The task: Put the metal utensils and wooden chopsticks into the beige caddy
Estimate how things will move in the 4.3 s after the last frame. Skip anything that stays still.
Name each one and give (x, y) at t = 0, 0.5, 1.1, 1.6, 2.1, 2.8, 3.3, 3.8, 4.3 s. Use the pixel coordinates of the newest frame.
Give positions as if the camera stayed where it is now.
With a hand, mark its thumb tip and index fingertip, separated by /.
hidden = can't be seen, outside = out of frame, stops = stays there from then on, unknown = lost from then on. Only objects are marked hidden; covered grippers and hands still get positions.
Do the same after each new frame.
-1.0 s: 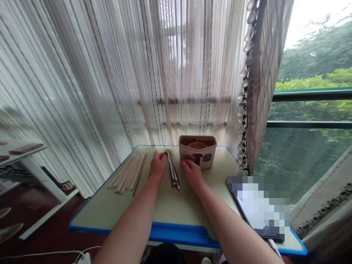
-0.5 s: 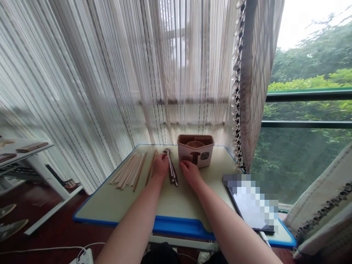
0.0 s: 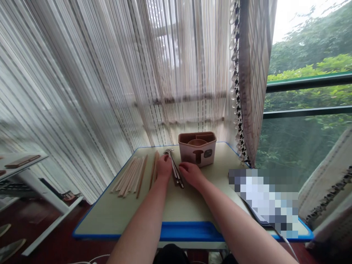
perforated steel ladle: (175, 168) (175, 168) (174, 167) (175, 169) (175, 168) (172, 161) (170, 158) (172, 156) (173, 149)
left hand: (169, 158)/(170, 156) (170, 158)/(170, 156) (170, 159)/(171, 157) (172, 161)/(170, 158) (172, 160)/(170, 157) (171, 152)/(168, 150) (169, 151)/(167, 147) (171, 149)/(171, 147) (169, 142)/(169, 139)
right hand: (180, 167)/(177, 167) (180, 169)/(177, 168) (176, 176)/(175, 170) (179, 178)/(176, 170) (181, 176)/(177, 169) (180, 176)/(175, 169) (178, 174)/(173, 167) (180, 167)/(177, 166) (179, 163)/(177, 163)

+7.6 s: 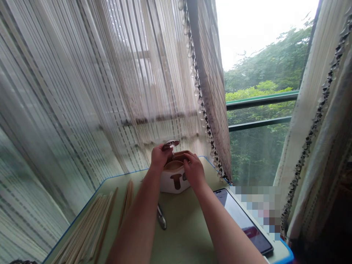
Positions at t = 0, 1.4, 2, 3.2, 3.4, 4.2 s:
perforated steel ladle: (173, 153) (158, 158) stops
perforated steel ladle: (160, 214) (160, 214) (153, 200) (143, 194) (144, 191) (142, 188)
left hand: (173, 148)/(171, 148) (119, 141)/(107, 134) (139, 183)/(137, 177) (142, 179)/(140, 179) (140, 177)/(138, 175) (137, 173)/(137, 167)
right hand: (186, 159)/(182, 154) (171, 172)/(165, 165) (154, 204)/(159, 200) (152, 196)/(154, 197) (153, 198)/(153, 193) (152, 193)/(151, 192)

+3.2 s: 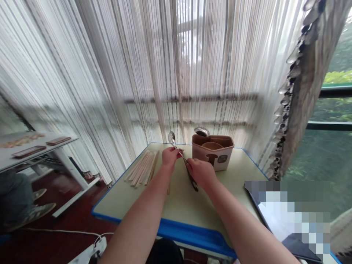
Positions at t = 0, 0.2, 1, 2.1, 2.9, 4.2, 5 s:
perforated steel ladle: (184, 160) (185, 157) (186, 153) (232, 125) (234, 131) (230, 132) (238, 136)
left hand: (182, 149)/(180, 149) (181, 147)/(179, 145) (182, 141)/(182, 138) (233, 113)/(230, 111) (238, 121)/(239, 117) (233, 136)/(231, 133) (237, 141)/(237, 140)
right hand: (189, 164)/(190, 166) (189, 166)/(189, 163) (191, 162)/(189, 161) (231, 139)/(228, 135) (232, 141)/(229, 137) (235, 147)/(231, 141) (256, 133)/(256, 128)

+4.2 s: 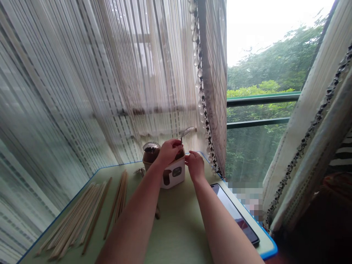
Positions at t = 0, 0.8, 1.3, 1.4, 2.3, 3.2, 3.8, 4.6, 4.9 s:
perforated steel ladle: (151, 150) (151, 150) (151, 150) (151, 150) (151, 150) (152, 150) (161, 147) (169, 146) (179, 144)
perforated steel ladle: (181, 143) (188, 146) (188, 146) (188, 146) (186, 147) (186, 147) (186, 150) (187, 149) (186, 147)
left hand: (184, 146)/(183, 144) (188, 152)/(188, 150) (187, 152)/(188, 150) (187, 152)/(188, 150) (144, 133)/(143, 131) (144, 144)/(149, 143) (158, 146)/(156, 143) (171, 144)/(166, 143) (181, 141)/(174, 144)
right hand: (189, 155)/(186, 150) (198, 143)/(199, 137) (200, 142)/(204, 133) (200, 142)/(204, 133) (185, 156)/(187, 146) (157, 168)/(160, 153) (179, 157)/(189, 147) (197, 145)/(198, 138) (190, 145)/(193, 136)

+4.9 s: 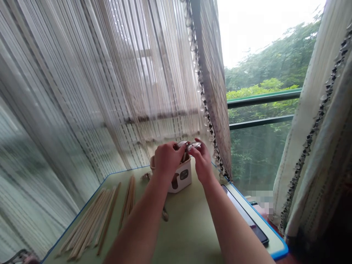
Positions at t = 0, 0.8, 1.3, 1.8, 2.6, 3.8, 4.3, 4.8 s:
perforated steel ladle: (183, 147) (193, 147) (196, 147) (194, 150) (193, 151) (186, 143) (182, 138) (191, 143)
perforated steel ladle: (190, 150) (195, 148) (196, 150) (195, 152) (194, 152) (196, 149) stops
left hand: (184, 144)/(178, 148) (195, 153)/(192, 142) (196, 153)/(195, 142) (194, 160)/(194, 158) (192, 159)/(193, 155) (188, 145)/(190, 143) (185, 139)/(186, 136) (192, 144)/(194, 143)
right hand: (193, 148)/(196, 139) (204, 145)/(205, 136) (205, 145)/(206, 136) (203, 145)/(208, 138) (206, 143)/(206, 134) (213, 142)/(211, 137) (214, 143)/(213, 135) (212, 146)/(213, 136)

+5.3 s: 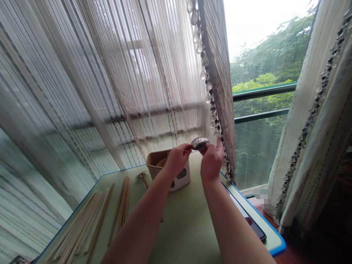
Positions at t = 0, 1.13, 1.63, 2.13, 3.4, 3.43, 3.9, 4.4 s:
slotted steel skimmer spoon: (145, 181) (145, 181) (146, 192) (147, 181) (139, 179) (139, 177) (163, 158) (196, 165)
left hand: (192, 150)/(195, 148) (157, 151)/(156, 146) (126, 169)/(131, 171) (130, 172)/(132, 173) (131, 165)/(131, 159) (131, 165)/(132, 159) (155, 140)/(157, 137) (195, 152)/(192, 142)
right hand: (210, 144)/(218, 135) (202, 150)/(206, 144) (149, 200)/(150, 195) (151, 190)/(149, 188) (142, 186)/(140, 184) (142, 186)/(140, 185) (166, 164)/(161, 161) (195, 175)/(191, 169)

